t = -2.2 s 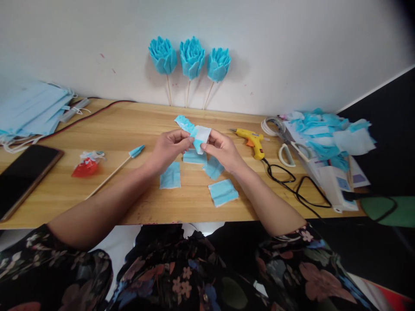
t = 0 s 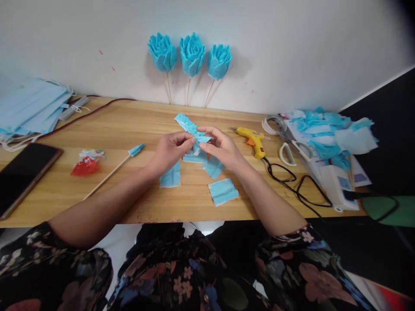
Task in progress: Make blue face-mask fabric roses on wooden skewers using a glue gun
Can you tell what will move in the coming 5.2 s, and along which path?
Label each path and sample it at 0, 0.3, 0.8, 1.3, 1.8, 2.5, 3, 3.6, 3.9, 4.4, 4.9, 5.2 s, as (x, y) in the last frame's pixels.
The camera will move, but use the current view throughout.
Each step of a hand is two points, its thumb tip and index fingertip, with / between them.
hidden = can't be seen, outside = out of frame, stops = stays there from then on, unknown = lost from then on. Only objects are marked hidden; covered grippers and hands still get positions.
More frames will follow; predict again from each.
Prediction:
small blue and white mask fabric piece: (201, 141) (201, 142) (201, 143) (200, 143) (202, 143) (194, 132) (192, 128) (193, 129) stops
yellow hot glue gun: (252, 137) (252, 137) (252, 137) (252, 137) (252, 137) (253, 138) (256, 115) (238, 115) (239, 116) (233, 121) stops
left hand: (198, 139)/(194, 149) (199, 139)/(194, 149) (200, 142)/(194, 151) (199, 139)/(192, 148) (200, 144)/(196, 149) (190, 132)/(186, 139) stops
right hand: (198, 144)/(196, 131) (200, 144)/(197, 130) (201, 140)/(197, 130) (204, 135)/(199, 126) (200, 145)/(197, 125) (258, 138)/(260, 144) (255, 132)/(256, 126) (242, 125)/(235, 122) (242, 128)/(234, 125) (229, 135)/(225, 141) (226, 137)/(223, 141) (225, 137)/(222, 142)

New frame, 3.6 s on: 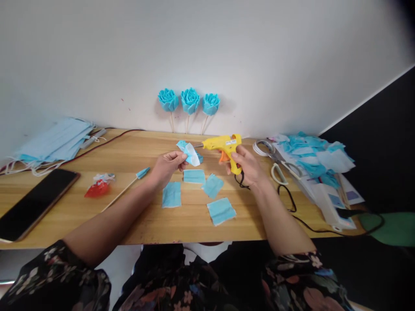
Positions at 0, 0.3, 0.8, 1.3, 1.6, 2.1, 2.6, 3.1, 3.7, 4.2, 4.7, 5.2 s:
right hand: (230, 152)/(226, 148) (230, 154)/(225, 151) (221, 159)/(219, 163) (219, 160)/(217, 164) (218, 161)/(217, 164) (218, 161)/(216, 162) (218, 161)/(217, 161) (217, 161)/(218, 163) (216, 163)/(216, 162) (220, 159)/(218, 161) (218, 160)/(217, 162) (215, 163)/(215, 165)

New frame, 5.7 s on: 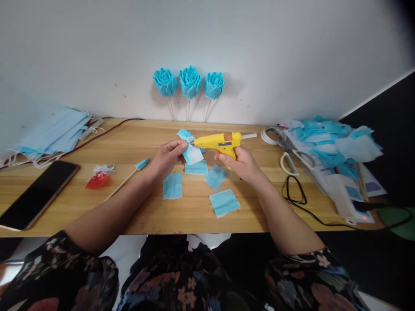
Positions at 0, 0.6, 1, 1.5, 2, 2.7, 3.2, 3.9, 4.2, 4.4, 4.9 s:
small blue and white mask fabric piece: (192, 153) (188, 153) (189, 147) (188, 144) (188, 145) (187, 144) (186, 141) (186, 141) (188, 144) stops
yellow hot glue gun: (220, 142) (225, 141) (235, 134) (224, 141) (222, 142) (223, 142) (223, 142) (236, 131) (234, 133) (236, 131) (235, 129)
left hand: (188, 144)/(188, 151) (188, 145)/(185, 151) (184, 139)/(182, 148) (187, 144)/(183, 133) (185, 144)/(183, 131) (185, 143)/(182, 131) (182, 141)/(179, 130) (181, 141)/(179, 131) (184, 143)/(182, 134) stops
right hand: (217, 155)/(217, 157) (221, 153)/(221, 154) (233, 143)/(226, 148) (224, 150)/(220, 154) (222, 152)/(220, 157) (220, 152)/(222, 157) (220, 152)/(224, 158) (234, 141)/(229, 136) (251, 132)/(226, 134) (274, 126)/(226, 130) (265, 132)/(228, 132)

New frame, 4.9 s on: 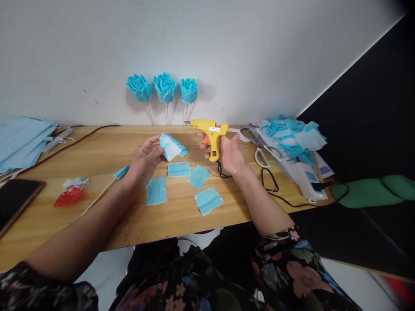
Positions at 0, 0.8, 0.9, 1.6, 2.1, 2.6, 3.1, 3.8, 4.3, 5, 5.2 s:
yellow hot glue gun: (211, 130) (212, 128) (212, 128) (204, 138) (202, 139) stops
left hand: (164, 148)/(163, 138) (165, 149)/(164, 140) (165, 149)/(165, 140) (167, 149)/(166, 137) (168, 149)/(171, 141) (168, 150)/(170, 145) (168, 151)/(171, 146) (166, 148)/(169, 143) (165, 148)/(166, 142) stops
right hand: (235, 131)/(205, 134) (210, 147)/(207, 133) (209, 148)/(207, 134) (208, 143)/(203, 151) (205, 146)/(202, 154) (204, 147)/(202, 155) (204, 147)/(203, 156) (202, 152)/(202, 155) (204, 150)/(201, 157) stops

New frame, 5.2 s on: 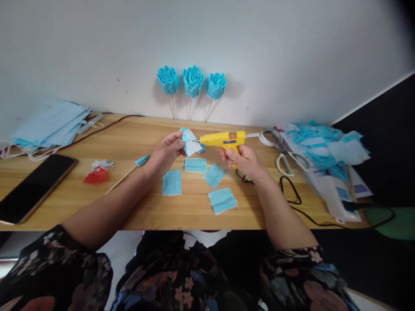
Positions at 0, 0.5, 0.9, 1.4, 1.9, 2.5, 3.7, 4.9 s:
yellow hot glue gun: (226, 140) (226, 140) (227, 139) (227, 139) (228, 139) (227, 140) (228, 141) (244, 141)
left hand: (186, 141)/(187, 135) (186, 141)/(188, 135) (186, 141)/(189, 135) (189, 146)/(194, 141) (189, 147)/(193, 137) (191, 150)/(193, 143) (190, 150)/(192, 144) (188, 145)/(186, 136)
right hand: (225, 149)/(223, 157) (225, 149)/(224, 157) (225, 149)/(225, 156) (225, 149)/(225, 156) (225, 149)/(224, 156) (225, 150)/(223, 158) (223, 150)/(221, 149) (249, 137)/(247, 147)

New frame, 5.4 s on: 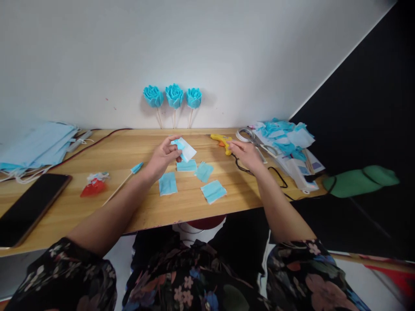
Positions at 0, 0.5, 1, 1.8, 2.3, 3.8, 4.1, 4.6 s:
small blue and white mask fabric piece: (184, 149) (184, 150) (188, 154) (190, 158) (182, 147) (188, 151) stops
right hand: (229, 145)/(225, 145) (196, 141)/(187, 148) (189, 152)/(186, 136) (191, 150)/(187, 135) (194, 154)/(189, 142) (191, 151)/(195, 149) (190, 151)/(195, 147) (189, 154)/(189, 140)

